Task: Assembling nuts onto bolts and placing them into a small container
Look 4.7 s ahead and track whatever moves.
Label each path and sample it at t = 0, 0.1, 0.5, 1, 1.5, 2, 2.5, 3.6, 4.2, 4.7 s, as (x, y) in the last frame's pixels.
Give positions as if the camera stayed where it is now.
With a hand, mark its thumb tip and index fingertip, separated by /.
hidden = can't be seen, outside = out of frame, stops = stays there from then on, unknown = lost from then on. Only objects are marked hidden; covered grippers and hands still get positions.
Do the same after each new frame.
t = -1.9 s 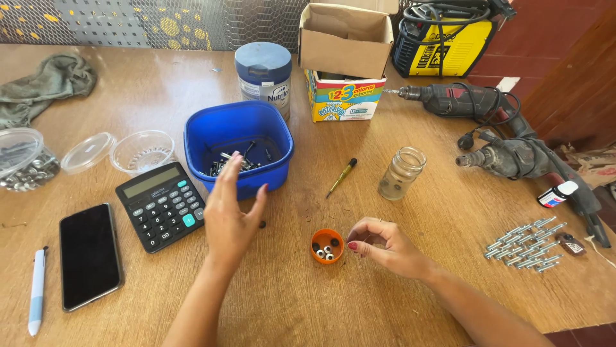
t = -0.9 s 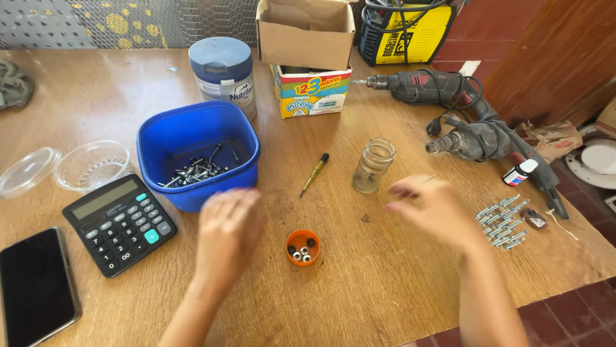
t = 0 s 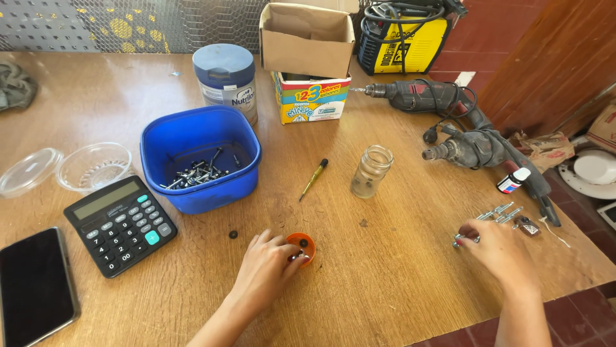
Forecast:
silver bolt: (460, 240) (459, 240) (420, 205) (342, 202) (318, 233) (318, 236) stops
left hand: (307, 259)/(300, 256) (305, 252)/(298, 243) (307, 253)/(299, 248) (306, 246)/(300, 247) (295, 234)/(294, 232) (297, 237)/(299, 223) (310, 250)/(308, 237) stops
right hand: (460, 241)/(461, 240) (461, 241)/(458, 239) (424, 212)/(424, 200) (347, 197)/(346, 187) (315, 246)/(316, 226) (318, 242)/(313, 232) (318, 244)/(309, 236) (326, 235)/(316, 237) (321, 243)/(314, 244) (320, 245)/(317, 230)

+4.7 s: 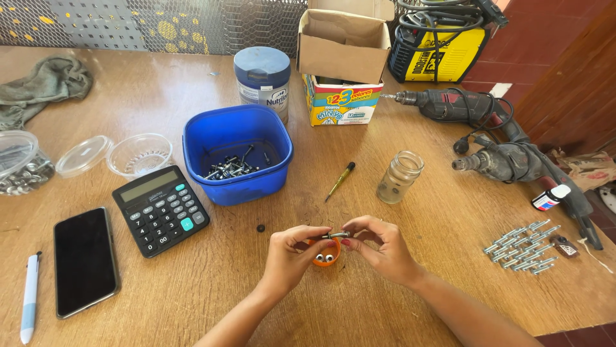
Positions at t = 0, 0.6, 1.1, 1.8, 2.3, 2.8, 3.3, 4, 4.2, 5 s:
right hand: (345, 244)/(343, 229) (347, 240)/(339, 237) (346, 242)/(341, 241) (344, 244)/(343, 233) (347, 241)/(339, 242) (344, 243)/(343, 233) (343, 247)/(341, 234) (347, 240)/(344, 240) (349, 238)/(353, 257) (345, 242)/(342, 233)

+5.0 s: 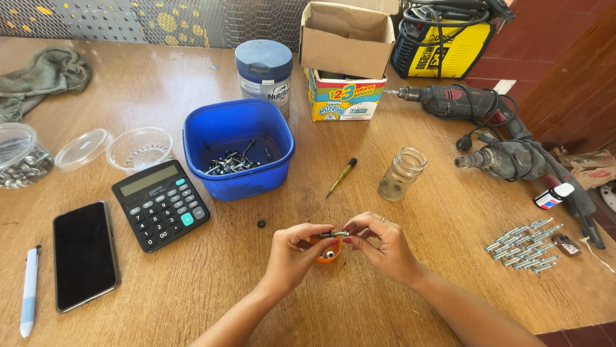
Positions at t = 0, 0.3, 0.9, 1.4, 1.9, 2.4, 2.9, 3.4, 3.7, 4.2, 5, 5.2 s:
right hand: (347, 240)/(345, 230) (348, 237)/(345, 242) (346, 240)/(343, 229) (349, 238)/(345, 245) (347, 240)/(341, 234) (347, 239)/(344, 229) (351, 237)/(348, 246) (347, 239)/(343, 229) (347, 240)/(344, 233) (348, 242)/(343, 228) (351, 238)/(347, 248) (347, 242)/(342, 229)

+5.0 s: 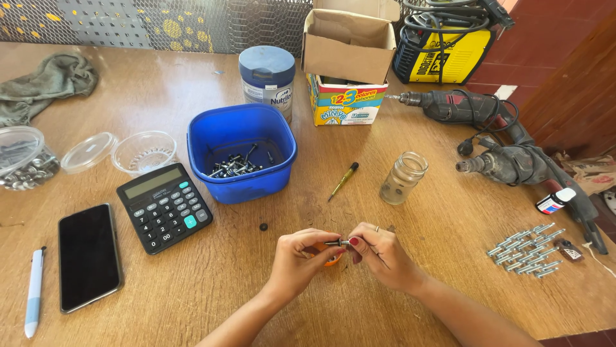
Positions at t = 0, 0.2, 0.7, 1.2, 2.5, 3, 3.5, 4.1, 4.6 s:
right hand: (353, 241)/(349, 251) (349, 245)/(344, 233) (351, 245)/(349, 252) (349, 246)/(345, 235) (349, 243)/(345, 253) (349, 246)/(344, 241) (352, 244)/(350, 253) (350, 246)/(344, 244) (349, 247)/(344, 236)

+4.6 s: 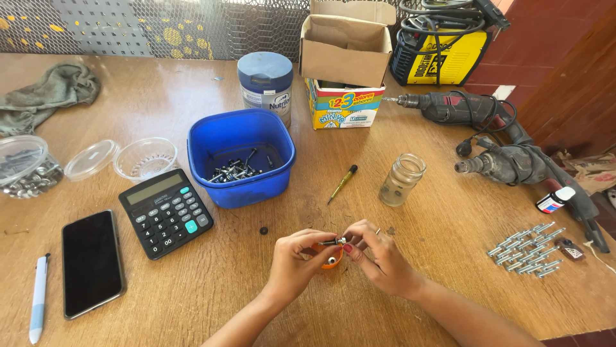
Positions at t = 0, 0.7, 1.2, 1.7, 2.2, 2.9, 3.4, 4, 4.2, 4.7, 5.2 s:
silver bolt: (334, 242) (338, 247) (338, 248) (338, 247) (341, 249) (340, 250) (339, 250) (339, 250) (336, 255) stops
black washer nut: (338, 241) (342, 246) (342, 247) (342, 246) (342, 248) stops
left hand: (340, 249)/(340, 239) (344, 255)/(342, 246) (344, 255)/(344, 246) (343, 253)/(343, 245) (344, 255)/(344, 247) stops
right hand: (348, 249)/(343, 238) (348, 245)/(348, 259) (349, 247)/(345, 253) (347, 249)/(343, 249) (348, 245)/(350, 263) (348, 246)/(350, 261) (347, 247)/(347, 260) (348, 250)/(344, 249) (348, 247)/(350, 261) (349, 248)/(349, 261) (348, 249)/(344, 255)

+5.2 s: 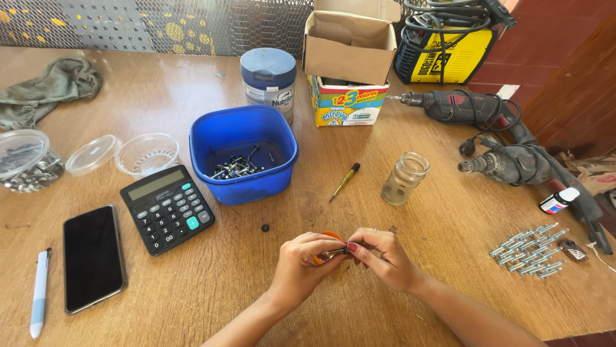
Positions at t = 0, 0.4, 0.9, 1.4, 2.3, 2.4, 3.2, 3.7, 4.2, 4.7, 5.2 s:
silver bolt: (337, 253) (336, 254) (333, 243) (340, 236) (322, 221) (298, 205) hidden hidden hidden hidden hidden
black washer nut: (346, 250) (344, 251) (335, 241) (340, 236) (323, 221) (301, 205) hidden hidden hidden hidden hidden
silver bolt: hidden hidden hidden hidden hidden hidden hidden hidden (497, 250) (495, 251) (460, 224)
left hand: (348, 256)/(347, 248) (348, 257)/(345, 238) (340, 246)/(339, 225) (337, 243)/(340, 231) (324, 229)/(321, 211) (307, 215)/(303, 197) (260, 193)/(249, 163) (338, 259)/(337, 253) (331, 256)/(326, 257) (329, 254)/(325, 256) (330, 251)/(322, 252)
right hand: (351, 247)/(346, 253) (348, 254)/(347, 258) (346, 250)/(343, 247) (345, 252)/(332, 247) (343, 254)/(339, 248) (342, 252)/(337, 247) (349, 248)/(345, 242) (441, 224)/(447, 205) (497, 255)/(491, 243) (503, 249)/(491, 237) (473, 227)/(469, 217)

